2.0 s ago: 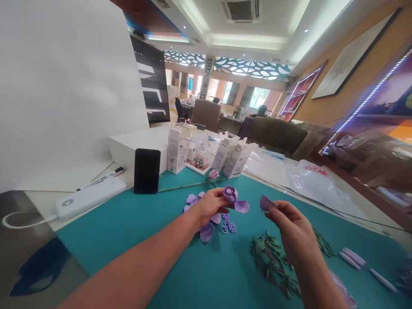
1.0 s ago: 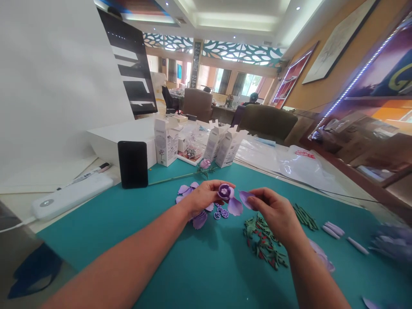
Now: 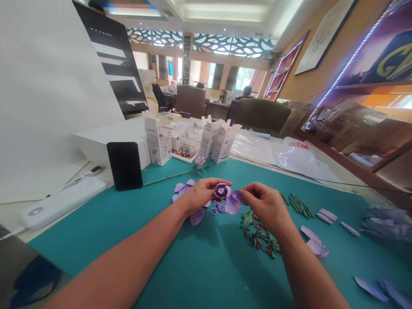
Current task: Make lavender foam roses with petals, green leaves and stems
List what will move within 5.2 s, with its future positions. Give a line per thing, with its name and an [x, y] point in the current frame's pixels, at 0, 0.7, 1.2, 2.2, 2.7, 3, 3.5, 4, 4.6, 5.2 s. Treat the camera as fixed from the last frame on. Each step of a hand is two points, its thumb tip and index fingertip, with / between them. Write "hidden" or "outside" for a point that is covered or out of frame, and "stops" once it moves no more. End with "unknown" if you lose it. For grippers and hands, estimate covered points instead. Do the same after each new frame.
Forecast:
lavender rose head: [222, 192] [224, 194] [228, 183] [208, 168] [210, 169] [213, 173] [222, 184] [223, 185] stops
lavender petal: [237, 196] [238, 197] [235, 192] [222, 176] [223, 179] [224, 184] [231, 197] [233, 200] stops
lavender petal: hidden hidden hidden hidden hidden [226, 196] [242, 186] [240, 188] stops
left hand: [231, 194]/[231, 186] [233, 195]/[233, 188] [230, 186]/[229, 182] [211, 175]/[211, 170] [212, 175]/[212, 172] [215, 175]/[217, 172] [224, 183]/[227, 179] [227, 185]/[228, 183] [228, 186]/[229, 185] [230, 187]/[230, 184]
right hand: [238, 191]/[240, 198] [238, 191]/[239, 198] [237, 190]/[239, 192] [212, 202]/[210, 201] [212, 202]/[212, 205] [227, 195]/[230, 199] [244, 185]/[246, 189] [241, 185]/[241, 185] [241, 186]/[240, 187] [240, 186]/[239, 188]

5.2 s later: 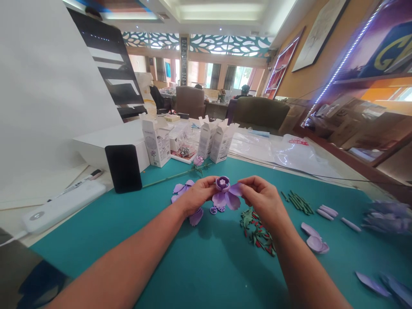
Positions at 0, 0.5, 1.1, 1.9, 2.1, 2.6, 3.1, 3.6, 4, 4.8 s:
lavender rose head: [223, 187] [224, 189] [227, 182] [224, 178] [222, 177] [209, 163] [210, 168] [219, 177] stops
lavender petal: [236, 190] [235, 190] [234, 188] [230, 186] [228, 187] [219, 170] [222, 177] [227, 191] [229, 194] hidden
lavender petal: hidden hidden hidden hidden hidden [196, 220] [210, 212] [239, 186] [237, 189] [234, 189]
left hand: [227, 187]/[228, 184] [227, 187]/[229, 184] [225, 186]/[227, 180] [223, 183]/[225, 173] [221, 182]/[225, 174] [205, 170]/[206, 168] [208, 174]/[214, 170] [217, 182]/[223, 176] [218, 185]/[225, 178] [219, 185]/[226, 179]
right hand: [237, 185]/[237, 187] [236, 187]/[235, 187] [237, 185]/[237, 184] [233, 186]/[233, 185] [234, 184]/[233, 184] [206, 223]/[194, 224] [208, 213]/[205, 217] [238, 187]/[238, 184] [239, 184]/[239, 186] [237, 184]/[237, 186]

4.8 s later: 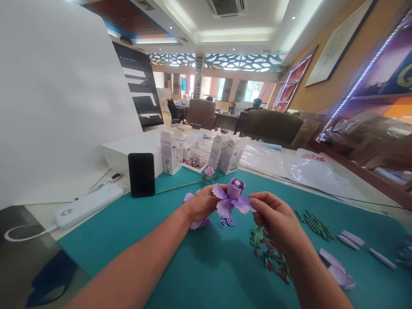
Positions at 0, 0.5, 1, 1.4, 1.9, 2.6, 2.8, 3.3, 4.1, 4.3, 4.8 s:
lavender rose head: [234, 191] [234, 191] [234, 193] [232, 185] [232, 183] [231, 183] [220, 172] [209, 166] [220, 178] [226, 185] [233, 190]
lavender petal: [247, 203] [246, 202] [244, 204] [239, 199] [237, 199] [235, 200] [228, 188] [219, 181] [228, 198] [232, 206] [237, 210]
lavender petal: hidden hidden hidden hidden hidden hidden hidden [214, 200] [240, 196] [251, 199] [251, 204]
left hand: [232, 198]/[238, 192] [232, 199]/[238, 193] [233, 200]/[238, 192] [229, 191]/[231, 186] [231, 192]/[231, 187] [228, 188]/[229, 187] [218, 180]/[220, 180] [207, 172]/[209, 175] [216, 184]/[223, 183] [223, 192]/[228, 188] [231, 200]/[234, 194]
right hand: [250, 198]/[249, 201] [248, 199]/[247, 202] [247, 200]/[247, 202] [244, 199]/[243, 199] [241, 200]/[241, 200] [240, 199]/[237, 200] [233, 202]/[231, 206] [221, 202]/[210, 196] [238, 194]/[236, 196] [253, 196]/[253, 201] [254, 198]/[255, 203]

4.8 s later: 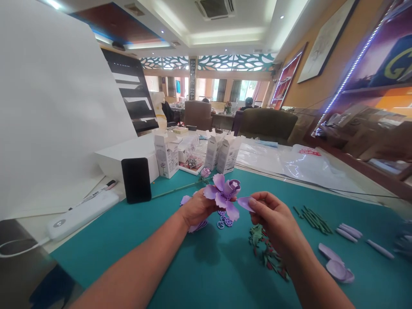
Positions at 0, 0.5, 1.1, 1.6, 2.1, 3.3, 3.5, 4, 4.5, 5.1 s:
lavender rose head: [228, 191] [232, 196] [233, 198] [235, 201] [233, 194] [233, 192] [233, 193] [232, 196] [231, 197] [244, 219]
lavender petal: [232, 211] [236, 217] [238, 218] hidden hidden hidden hidden hidden hidden hidden
lavender petal: [245, 203] [243, 205] [243, 207] [244, 210] [243, 203] [240, 205] [241, 206] [240, 207] [239, 209] hidden
left hand: [226, 201]/[229, 195] [229, 203]/[230, 199] [231, 205]/[230, 202] [234, 206]/[233, 202] [229, 200]/[229, 200] [226, 198]/[229, 195] [225, 197]/[227, 195] [225, 198]/[223, 198] [223, 199]/[222, 196] [234, 218]/[234, 212]
right hand: [248, 198]/[250, 203] [245, 202]/[248, 204] [243, 203]/[249, 205] [243, 203]/[248, 207] [245, 199]/[245, 202] [242, 201]/[243, 203] [241, 201]/[244, 205] [240, 201]/[243, 207] [239, 202]/[240, 206] [250, 197]/[244, 195]

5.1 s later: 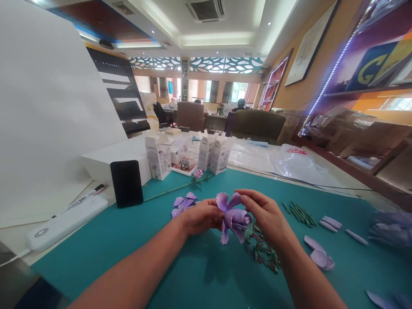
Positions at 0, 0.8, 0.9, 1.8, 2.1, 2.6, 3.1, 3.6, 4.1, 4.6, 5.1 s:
lavender rose head: [235, 217] [235, 204] [234, 202] [199, 171] [196, 170] [198, 172] [210, 175] [218, 186] [217, 183] [221, 185] [223, 186]
lavender petal: hidden hidden hidden hidden hidden hidden [222, 198] [238, 200] [228, 212] stops
left hand: [225, 217]/[226, 211] [228, 211]/[231, 201] [229, 211]/[231, 201] [196, 178]/[197, 178] [193, 178]/[194, 177] [194, 180]/[195, 180] [207, 183]/[206, 182] [212, 190]/[213, 193] [215, 193]/[216, 193] [218, 196]/[219, 193] [220, 198]/[218, 193]
right hand: [240, 195]/[235, 194] [243, 193]/[243, 200] [242, 193]/[243, 200] [224, 207]/[224, 209] [204, 207]/[202, 209] [202, 208]/[200, 210] [224, 201]/[225, 204] [238, 200]/[237, 195] [227, 205]/[234, 219] stops

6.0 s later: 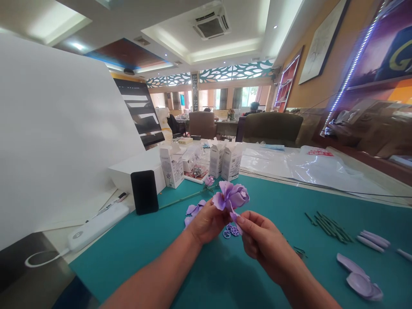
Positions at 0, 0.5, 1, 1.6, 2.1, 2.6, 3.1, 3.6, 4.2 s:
lavender rose head: [234, 196] [217, 186] [219, 188] [203, 179] [219, 192] [224, 194] [224, 195] stops
lavender petal: [236, 218] [224, 209] [226, 212] [212, 199] [222, 216] [226, 218] [226, 219] [226, 218] [230, 220]
lavender petal: hidden hidden hidden hidden [248, 211] [253, 215] [241, 210] [237, 209] [237, 210]
left hand: [230, 206]/[228, 203] [217, 195]/[217, 193] [214, 196]/[217, 195] [202, 186]/[204, 186] [211, 195]/[217, 192] [215, 198]/[222, 198] [215, 197]/[221, 198] [216, 197]/[221, 198] [220, 201]/[221, 200]
right hand: [236, 215]/[244, 228] [234, 215]/[233, 219] [228, 215]/[234, 214] [218, 219]/[217, 223] [240, 211]/[244, 216] [243, 218]/[242, 214] [240, 219]/[240, 214] stops

